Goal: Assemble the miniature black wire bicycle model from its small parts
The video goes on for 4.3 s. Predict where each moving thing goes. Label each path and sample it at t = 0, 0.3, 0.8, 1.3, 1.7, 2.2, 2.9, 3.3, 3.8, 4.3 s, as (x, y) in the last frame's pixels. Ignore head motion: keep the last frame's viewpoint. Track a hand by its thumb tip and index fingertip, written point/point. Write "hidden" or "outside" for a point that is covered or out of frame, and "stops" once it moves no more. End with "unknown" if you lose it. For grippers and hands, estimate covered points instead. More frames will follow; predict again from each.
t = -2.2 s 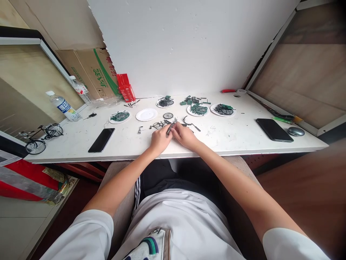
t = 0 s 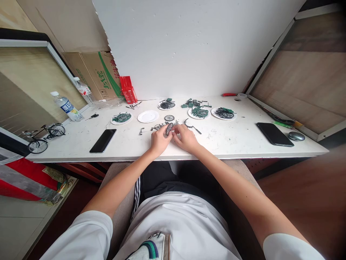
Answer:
miniature black bicycle frame with wheel: (168, 129) (169, 130) (170, 130) (171, 128) (170, 124) (171, 125) (172, 125) (172, 127) (172, 125) (171, 123)
right hand: (173, 133)/(173, 131) (174, 132)/(173, 132) (173, 132)/(175, 133) (174, 130)/(176, 133) (175, 125)/(177, 129) stops

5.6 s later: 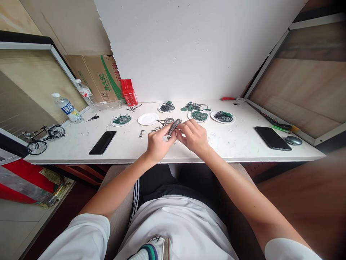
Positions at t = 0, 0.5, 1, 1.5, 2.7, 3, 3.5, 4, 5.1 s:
left hand: (173, 131)/(176, 124) (173, 134)/(178, 128) (171, 134)/(177, 127) (174, 132)/(182, 121) (175, 130)/(178, 121) (174, 130)/(177, 121) (175, 132)/(179, 122) (174, 130)/(177, 119) (175, 130)/(176, 134)
right hand: (176, 130)/(175, 128) (175, 132)/(180, 136) (175, 131)/(178, 135) (179, 128)/(182, 136) (179, 128)/(177, 126) (179, 128)/(178, 128) (178, 129)/(184, 135) (178, 127)/(180, 134) (177, 131)/(176, 132)

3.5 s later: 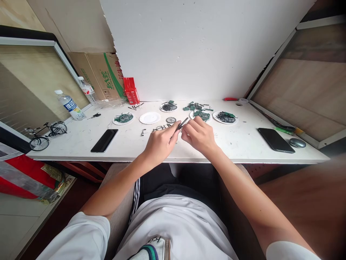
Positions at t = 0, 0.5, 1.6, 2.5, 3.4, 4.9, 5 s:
miniature black bicycle frame with wheel: (180, 126) (179, 124) (176, 128) (173, 139) (155, 123) (165, 124) (170, 125)
left hand: (178, 131)/(182, 121) (176, 130)/(180, 119) (177, 130)/(178, 133) (180, 132)/(176, 134) (154, 117)/(153, 118) (170, 121)/(168, 121) (175, 125)/(173, 125)
right hand: (180, 128)/(187, 134) (181, 126)/(182, 133) (179, 130)/(178, 132) (176, 132)/(173, 131) (169, 140)/(165, 138) (171, 134)/(171, 137) (179, 126)/(178, 128)

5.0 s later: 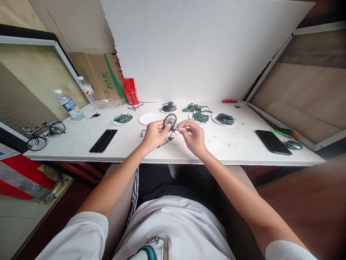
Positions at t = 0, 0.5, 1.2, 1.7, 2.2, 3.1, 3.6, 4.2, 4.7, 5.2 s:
miniature black bicycle frame with wheel: (170, 126) (176, 128) (177, 126) (175, 126) (158, 120) (150, 124) stops
left hand: (175, 126)/(173, 126) (181, 131)/(181, 128) (179, 131)/(179, 120) (176, 130)/(179, 119) (161, 116)/(161, 116) (147, 119)/(146, 119) stops
right hand: (178, 127)/(177, 129) (180, 125)/(180, 127) (182, 127)/(181, 129) (180, 127)/(178, 125) (178, 131)/(178, 134) (178, 133)/(174, 133) (184, 130)/(177, 124) (186, 130)/(182, 121) (184, 133)/(185, 130) (190, 125)/(188, 126)

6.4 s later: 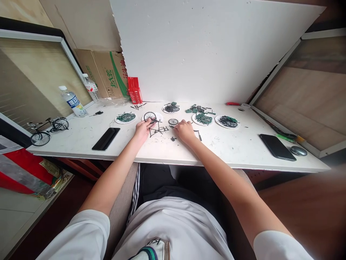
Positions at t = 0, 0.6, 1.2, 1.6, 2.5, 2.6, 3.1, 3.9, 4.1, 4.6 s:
miniature black bicycle frame with wheel: (154, 123) (154, 124) (155, 124) (155, 125) (158, 125) (163, 125) (178, 130) stops
left hand: (152, 118)/(151, 119) (152, 119)/(151, 119) (153, 119)/(151, 119) (154, 119)/(152, 119) (159, 118)/(158, 119) (165, 118)/(163, 119) (181, 130)/(182, 127) (182, 131)/(183, 130) (182, 131)/(183, 131) (181, 131)/(182, 124)
right hand: (177, 128)/(177, 133) (178, 127)/(176, 126) (175, 127)/(173, 130) (175, 128)/(174, 131) (177, 125)/(176, 129) (183, 125)/(181, 128) (185, 126)/(182, 129) (187, 126)/(185, 131) (186, 126)/(184, 131) (184, 125)/(182, 128)

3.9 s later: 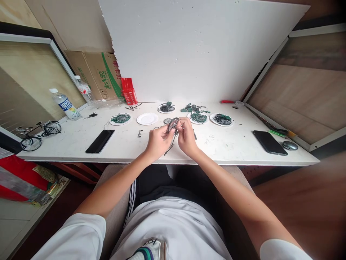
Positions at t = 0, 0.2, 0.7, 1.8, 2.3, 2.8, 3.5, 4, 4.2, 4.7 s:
left hand: (175, 130)/(177, 130) (175, 131)/(177, 130) (175, 130)/(176, 123) (172, 128)/(171, 119) (171, 127)/(171, 120) (171, 128)/(173, 121) stops
right hand: (180, 125)/(179, 130) (180, 125)/(178, 130) (177, 124)/(175, 127) (175, 123)/(171, 126) (173, 125)/(171, 126) (175, 125)/(175, 127) stops

